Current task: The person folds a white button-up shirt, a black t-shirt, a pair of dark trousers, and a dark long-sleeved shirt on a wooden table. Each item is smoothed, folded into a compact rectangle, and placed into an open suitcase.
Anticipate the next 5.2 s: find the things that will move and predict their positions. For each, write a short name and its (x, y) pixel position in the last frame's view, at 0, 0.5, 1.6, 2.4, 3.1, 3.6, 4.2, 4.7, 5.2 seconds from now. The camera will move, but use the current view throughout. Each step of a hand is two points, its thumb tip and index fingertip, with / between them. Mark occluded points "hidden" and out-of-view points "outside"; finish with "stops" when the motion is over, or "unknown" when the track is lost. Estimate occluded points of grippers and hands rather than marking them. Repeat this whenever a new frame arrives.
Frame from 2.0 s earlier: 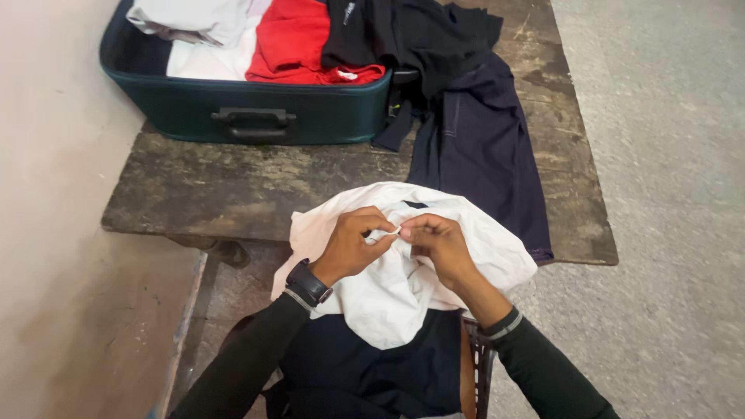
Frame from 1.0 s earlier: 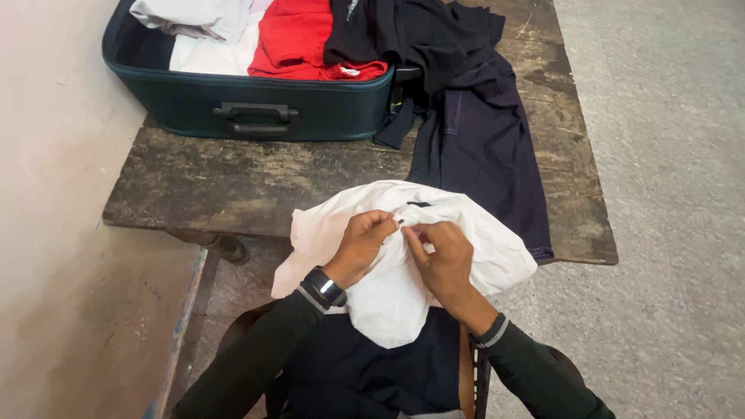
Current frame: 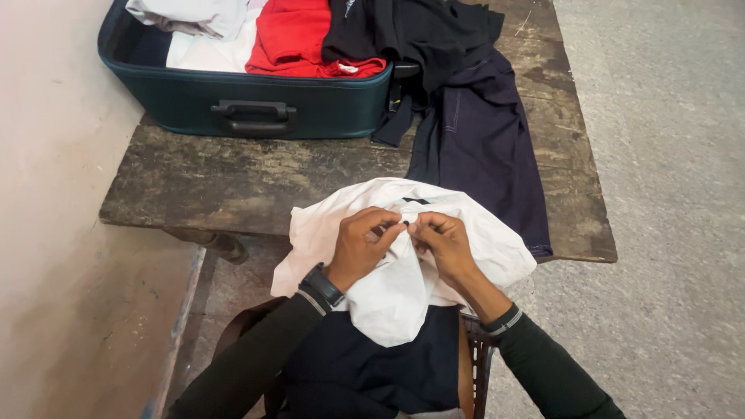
white button-up shirt: (398, 254) (392, 244) (375, 213) (366, 212) (371, 214) stops
left hand: (400, 229)/(396, 221) (349, 263)/(324, 197) (328, 221)/(338, 212) (324, 209)/(312, 180) (413, 237)/(406, 231) (405, 228)/(404, 225) (411, 227)/(409, 222) (409, 225)/(405, 226) (413, 228)/(410, 222)
right hand: (414, 227)/(412, 232) (430, 232)/(445, 203) (387, 288)/(388, 276) (445, 224)/(453, 229) (425, 221)/(422, 208) (427, 220)/(423, 213) (419, 225)/(412, 223) (414, 225)/(411, 219) (421, 222)/(422, 216)

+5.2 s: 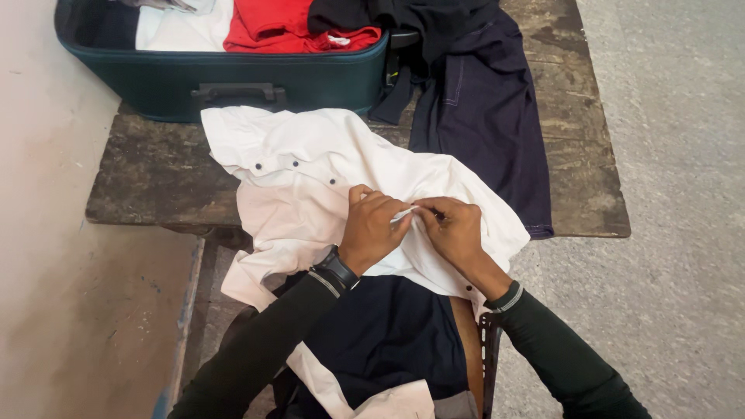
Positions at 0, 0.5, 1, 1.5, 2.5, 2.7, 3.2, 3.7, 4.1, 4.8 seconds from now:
left hand: (410, 214)/(406, 208) (401, 211)/(407, 207) (361, 179)/(360, 172) (401, 221)/(402, 214) (389, 221)/(394, 216) (393, 222)/(396, 218) (392, 230)/(395, 228) (379, 218)/(382, 215) (369, 208)/(370, 205) (397, 216)/(397, 211)
right hand: (418, 208)/(419, 200) (409, 222)/(408, 210) (418, 208)/(427, 203) (421, 233)/(408, 218) (413, 234)/(406, 227) (417, 219)/(413, 218) (444, 189)/(450, 176) (439, 217)/(444, 201) (430, 218)/(428, 212) (410, 215)/(409, 212)

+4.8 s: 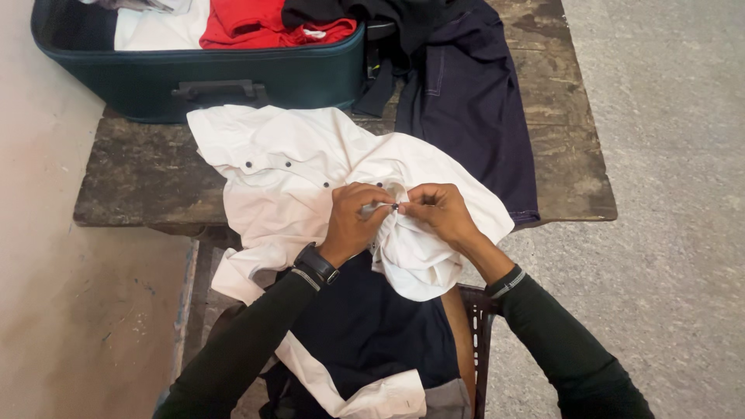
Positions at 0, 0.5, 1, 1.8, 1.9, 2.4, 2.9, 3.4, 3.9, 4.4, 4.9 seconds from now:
left hand: (389, 209)/(389, 204) (392, 211)/(388, 211) (392, 213)/(388, 206) (377, 193)/(379, 187) (372, 187)/(368, 187) (365, 191)/(370, 184) (387, 205)/(386, 187) (399, 220)/(399, 213) (402, 219)/(400, 214) (401, 212)/(395, 209) (400, 210)/(395, 205)
right hand: (403, 207)/(402, 205) (399, 212)/(398, 208) (403, 208)/(403, 200) (394, 226)/(393, 214) (384, 234)/(392, 228) (418, 212)/(411, 210) (412, 214)/(414, 209) (424, 200)/(424, 186) (415, 216)/(414, 218) (412, 209)/(405, 208) (407, 216)/(405, 208)

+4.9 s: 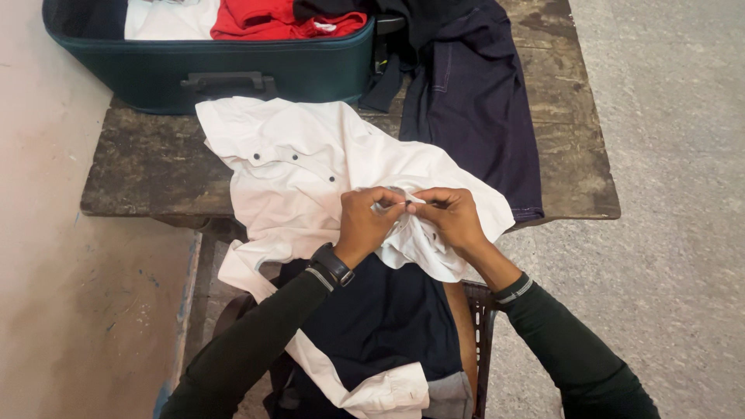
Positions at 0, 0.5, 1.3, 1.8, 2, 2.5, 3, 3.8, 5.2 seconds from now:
white button-up shirt: (354, 186) (355, 187) (353, 186) (353, 188) (355, 187) (350, 186) (382, 169) (385, 177) (380, 173)
left hand: (406, 202)/(401, 198) (408, 209)/(402, 205) (407, 211)/(408, 196) (382, 185)/(384, 177) (388, 185)/(387, 181) (408, 204)/(407, 193) (307, 172)/(293, 146) (371, 213)/(371, 209) (363, 172)/(349, 177)
right hand: (413, 209)/(410, 201) (414, 202)/(415, 194) (412, 207)/(419, 199) (411, 211)/(425, 203) (392, 237)/(412, 223) (426, 228)/(430, 184) (403, 280)/(402, 269) (436, 227)/(438, 207) (440, 197)/(437, 174)

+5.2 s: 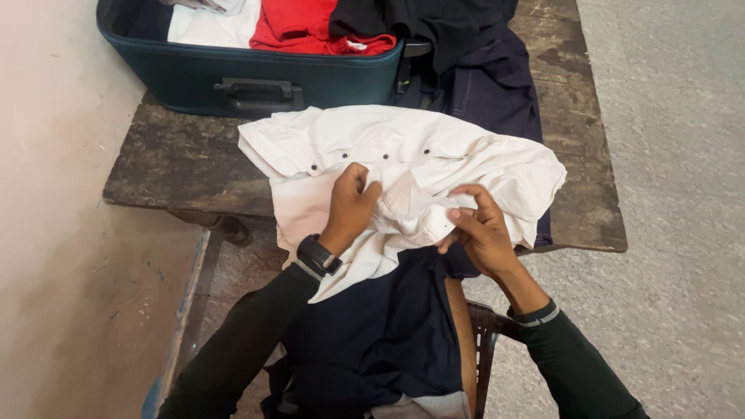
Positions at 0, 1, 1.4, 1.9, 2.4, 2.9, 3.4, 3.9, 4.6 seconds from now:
left hand: (379, 183)/(365, 187) (404, 204)/(402, 209) (400, 197)/(402, 202) (414, 204)/(404, 206) (419, 208)/(411, 204) (415, 216)/(407, 210) (423, 219)/(415, 212) (412, 217)/(419, 223) (272, 146)/(255, 135)
right hand: (453, 214)/(452, 192) (441, 203)/(458, 194) (409, 240)/(412, 226) (418, 224)/(423, 217) (424, 215)/(431, 209) (418, 221)/(421, 213) (425, 218)/(421, 221) (426, 227)/(429, 204) (494, 168)/(498, 148)

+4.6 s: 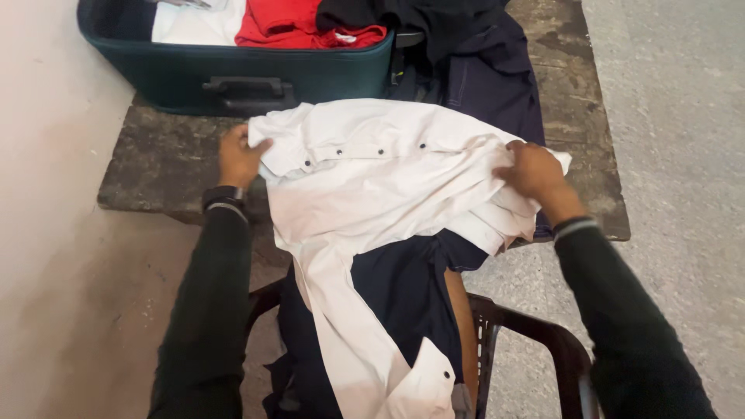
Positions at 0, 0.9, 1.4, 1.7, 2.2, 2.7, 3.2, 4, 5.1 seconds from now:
white button-up shirt: (390, 192) (374, 254) (369, 262) (372, 259) (374, 260) (374, 261) (374, 260) (373, 260) (372, 268)
left hand: (273, 141)/(256, 130) (312, 134)/(316, 116) (417, 240)/(417, 209) (428, 235)/(435, 226) (401, 203)/(415, 196) (408, 208)/(413, 213) (419, 216)/(422, 212) (410, 219)/(407, 196) (418, 233)/(418, 216)
right hand: (501, 165)/(506, 144) (423, 246)/(412, 228) (473, 295)/(470, 284) (471, 198)/(455, 202) (441, 204)/(436, 194) (431, 220)/(439, 193) (424, 223)/(427, 217) (419, 224)/(424, 215) (432, 233)/(425, 232)

